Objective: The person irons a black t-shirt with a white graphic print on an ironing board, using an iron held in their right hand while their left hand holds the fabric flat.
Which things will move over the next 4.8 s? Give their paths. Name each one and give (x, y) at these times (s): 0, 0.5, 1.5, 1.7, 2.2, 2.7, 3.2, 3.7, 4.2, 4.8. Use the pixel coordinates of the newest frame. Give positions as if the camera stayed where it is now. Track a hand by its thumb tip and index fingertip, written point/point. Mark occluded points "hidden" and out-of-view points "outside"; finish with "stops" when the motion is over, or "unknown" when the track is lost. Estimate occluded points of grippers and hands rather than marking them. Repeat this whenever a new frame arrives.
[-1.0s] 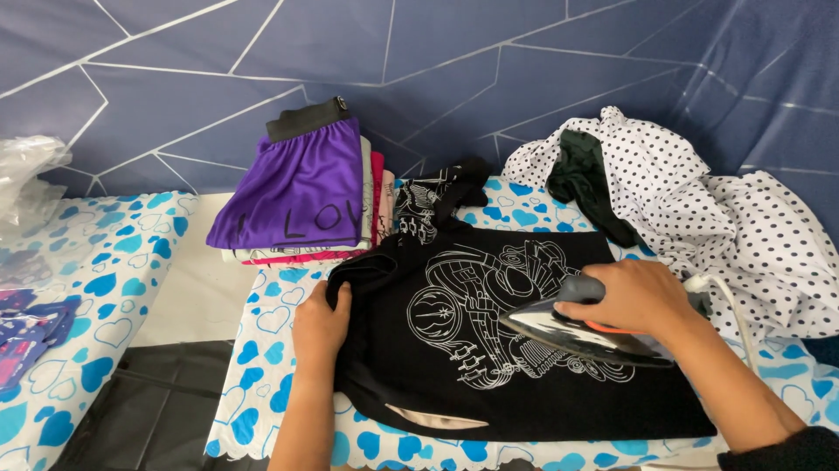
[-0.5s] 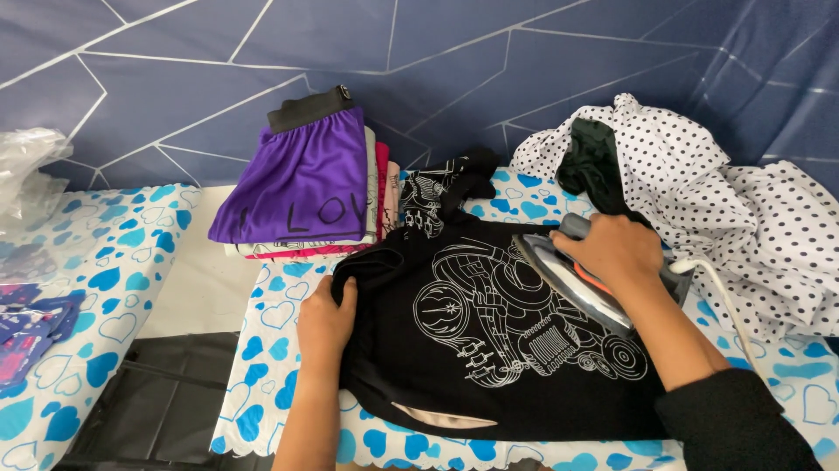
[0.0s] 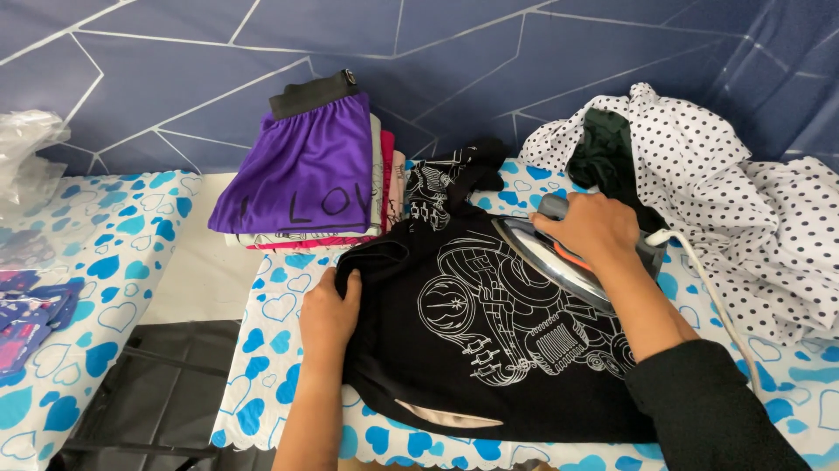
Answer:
grey and orange clothes iron: (573, 263) (559, 264) (562, 261) (561, 262) (556, 263) (554, 265) (549, 265) (543, 264) (546, 264) (559, 264)
right hand: (530, 219)/(571, 211) (518, 223)/(556, 210) (519, 219)/(559, 213) (517, 217)/(558, 210) (515, 219)/(554, 213) (511, 222)/(551, 212) (504, 224)/(546, 216) (497, 223)/(538, 222) (502, 225)/(541, 220) (514, 229)/(552, 216)

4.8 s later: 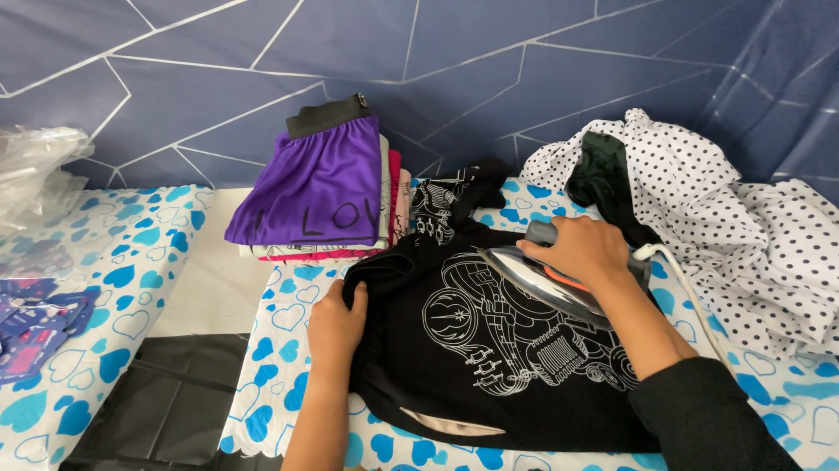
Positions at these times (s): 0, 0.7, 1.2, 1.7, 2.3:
grey and orange clothes iron: (561, 281) (566, 273) (592, 294) (599, 305) (547, 276)
right hand: (516, 246)/(554, 234) (525, 229)/(563, 231) (549, 242)/(592, 247) (552, 256)/(598, 250) (505, 235)/(543, 232)

